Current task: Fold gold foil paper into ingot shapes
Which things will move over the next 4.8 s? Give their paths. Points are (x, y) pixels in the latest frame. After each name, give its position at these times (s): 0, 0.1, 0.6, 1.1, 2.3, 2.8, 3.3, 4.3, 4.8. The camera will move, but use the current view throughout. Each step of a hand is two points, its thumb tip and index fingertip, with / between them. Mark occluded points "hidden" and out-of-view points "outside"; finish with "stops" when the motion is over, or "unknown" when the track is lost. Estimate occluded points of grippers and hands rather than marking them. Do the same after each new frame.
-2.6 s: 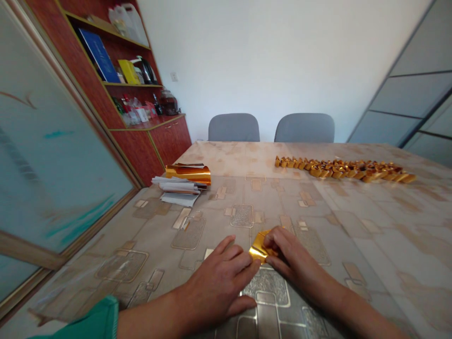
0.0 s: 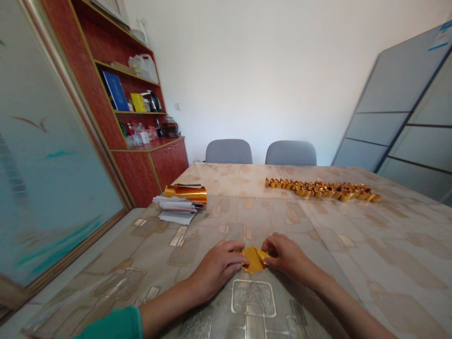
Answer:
folded gold foil paper: (254, 260) (253, 261) (258, 252) (264, 287) (264, 284) (257, 281) (256, 279) (258, 279) (261, 276)
left hand: (241, 266)/(251, 265) (238, 265)/(249, 254) (238, 251)/(244, 250) (253, 313)/(254, 294) (247, 304)/(262, 297) (243, 304)/(258, 293) (243, 299)/(253, 293) (244, 298)/(259, 290) (242, 300)/(262, 293)
right hand: (268, 260)/(266, 255) (268, 262)/(266, 257) (276, 255)/(274, 255) (284, 288)/(280, 299) (282, 283)/(273, 289) (271, 271)/(268, 274) (266, 266)/(264, 270) (265, 269)/(265, 271) (265, 266)/(269, 256)

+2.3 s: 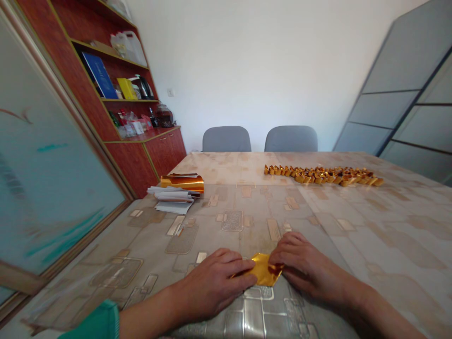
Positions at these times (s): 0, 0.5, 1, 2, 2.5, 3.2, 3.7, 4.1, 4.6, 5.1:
folded gold foil paper: (262, 269) (255, 266) (254, 264) (256, 264) (259, 261) stops
left hand: (244, 288)/(259, 281) (241, 289)/(256, 277) (240, 284)/(251, 277) (241, 283)/(257, 274) (239, 284)/(259, 278) (237, 287)/(258, 277) (239, 301)/(256, 280) (237, 323)/(257, 280) (235, 330)/(259, 281) (233, 332)/(259, 281)
right hand: (280, 268)/(271, 273) (268, 257)/(266, 259) (264, 252)/(262, 255) (263, 254)/(263, 256) (263, 251)/(267, 242) (266, 280)/(255, 259) (271, 267)/(261, 248) (279, 296)/(264, 260) (280, 305)/(264, 263) (269, 270)/(262, 246)

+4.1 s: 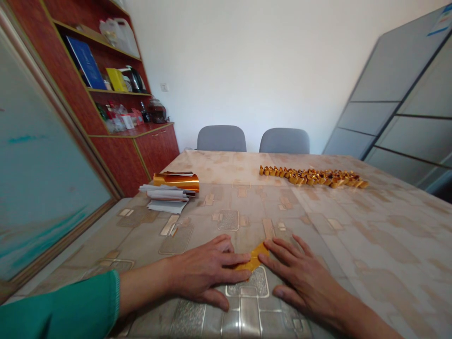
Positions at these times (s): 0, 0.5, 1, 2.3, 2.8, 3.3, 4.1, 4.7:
left hand: (234, 323)/(253, 280) (231, 330)/(255, 280) (229, 332)/(255, 280) (229, 324)/(246, 295) (235, 275)/(247, 276) (238, 282)/(250, 282) (240, 275)/(252, 261) (241, 277)/(246, 265)
right hand: (274, 294)/(259, 259) (275, 303)/(259, 263) (264, 269)/(257, 246) (271, 252)/(273, 262) (276, 249)/(276, 259) (271, 255)/(264, 259) (273, 253)/(262, 248) (257, 246)/(256, 245)

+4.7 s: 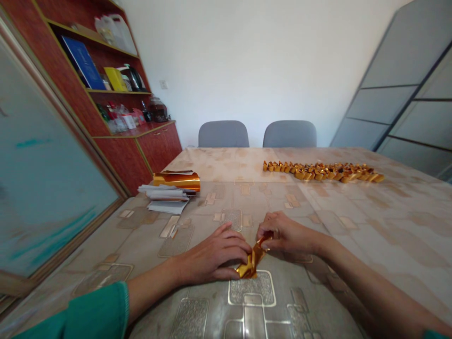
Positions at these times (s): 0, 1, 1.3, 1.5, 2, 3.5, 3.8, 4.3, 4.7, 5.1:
folded gold foil paper: (252, 261) (253, 260) (258, 262) (255, 261) (253, 260) (258, 253) (257, 254) (258, 253) (255, 258) (257, 257)
left hand: (245, 282)/(250, 269) (245, 282)/(250, 265) (245, 282)/(250, 267) (244, 281)/(249, 268) (246, 281)/(250, 265) (245, 276)/(258, 276) (245, 275)/(258, 275) (245, 275)/(258, 273) (244, 275)/(259, 276) (244, 275)/(256, 272)
right hand: (261, 247)/(261, 246) (265, 246)/(268, 249) (277, 254)/(279, 261) (270, 248)/(269, 253) (259, 246)/(258, 245) (268, 238)/(267, 244) (268, 255)/(260, 256) (274, 234)/(266, 238) (262, 247)/(259, 250) (264, 245)/(256, 244)

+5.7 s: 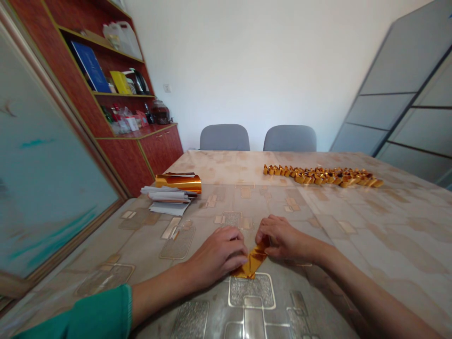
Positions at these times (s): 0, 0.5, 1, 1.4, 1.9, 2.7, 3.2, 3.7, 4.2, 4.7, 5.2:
folded gold foil paper: (253, 263) (255, 261) (255, 250) (252, 249) (255, 247) (252, 237) (247, 223) (245, 219) (245, 220) (249, 231) (250, 231)
left hand: (248, 261)/(246, 261) (253, 265)/(250, 257) (250, 253)/(256, 238) (247, 245)/(247, 237) (255, 248)/(251, 245) (257, 236)/(247, 237) (249, 221)/(241, 222) (247, 220)/(238, 221) (245, 218)/(236, 220) (249, 229)/(243, 228) (248, 233)/(247, 227)
right hand: (267, 250)/(261, 248) (267, 251)/(261, 251) (263, 244)/(260, 246) (267, 240)/(265, 242) (263, 239)/(261, 240) (257, 231)/(261, 234) (260, 220)/(252, 223) (252, 228)/(258, 235) (260, 219)/(258, 228) (254, 243)/(250, 238) (261, 244)/(253, 243)

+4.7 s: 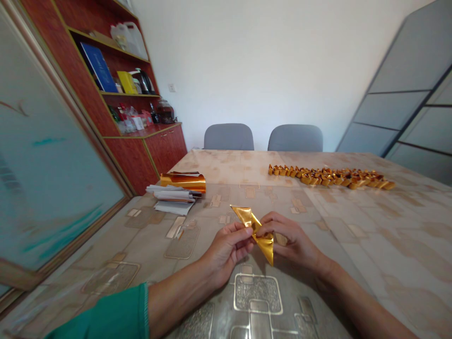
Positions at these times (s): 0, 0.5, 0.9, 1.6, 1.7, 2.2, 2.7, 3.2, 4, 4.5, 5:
folded gold foil paper: (256, 233) (257, 233) (257, 232) (255, 231) (254, 230) (254, 227) (253, 226) (256, 231) (254, 223) (254, 224) (250, 222)
left hand: (256, 230)/(249, 229) (254, 234)/(253, 228) (256, 228)/(252, 225) (255, 228)/(251, 225) (254, 226)/(250, 224) (255, 224)/(249, 222) (253, 222)/(248, 220) (257, 229)/(252, 226) (263, 233)/(256, 230) (262, 233)/(256, 228) (257, 227)/(248, 227)
right hand: (261, 245)/(256, 240) (269, 247)/(260, 245) (269, 244)/(260, 236) (269, 242)/(264, 241) (270, 240)/(266, 240) (270, 238)/(258, 222) (271, 232)/(262, 226) (265, 249)/(261, 244) (259, 228)/(264, 236) (261, 228)/(262, 237) (264, 237)/(258, 242)

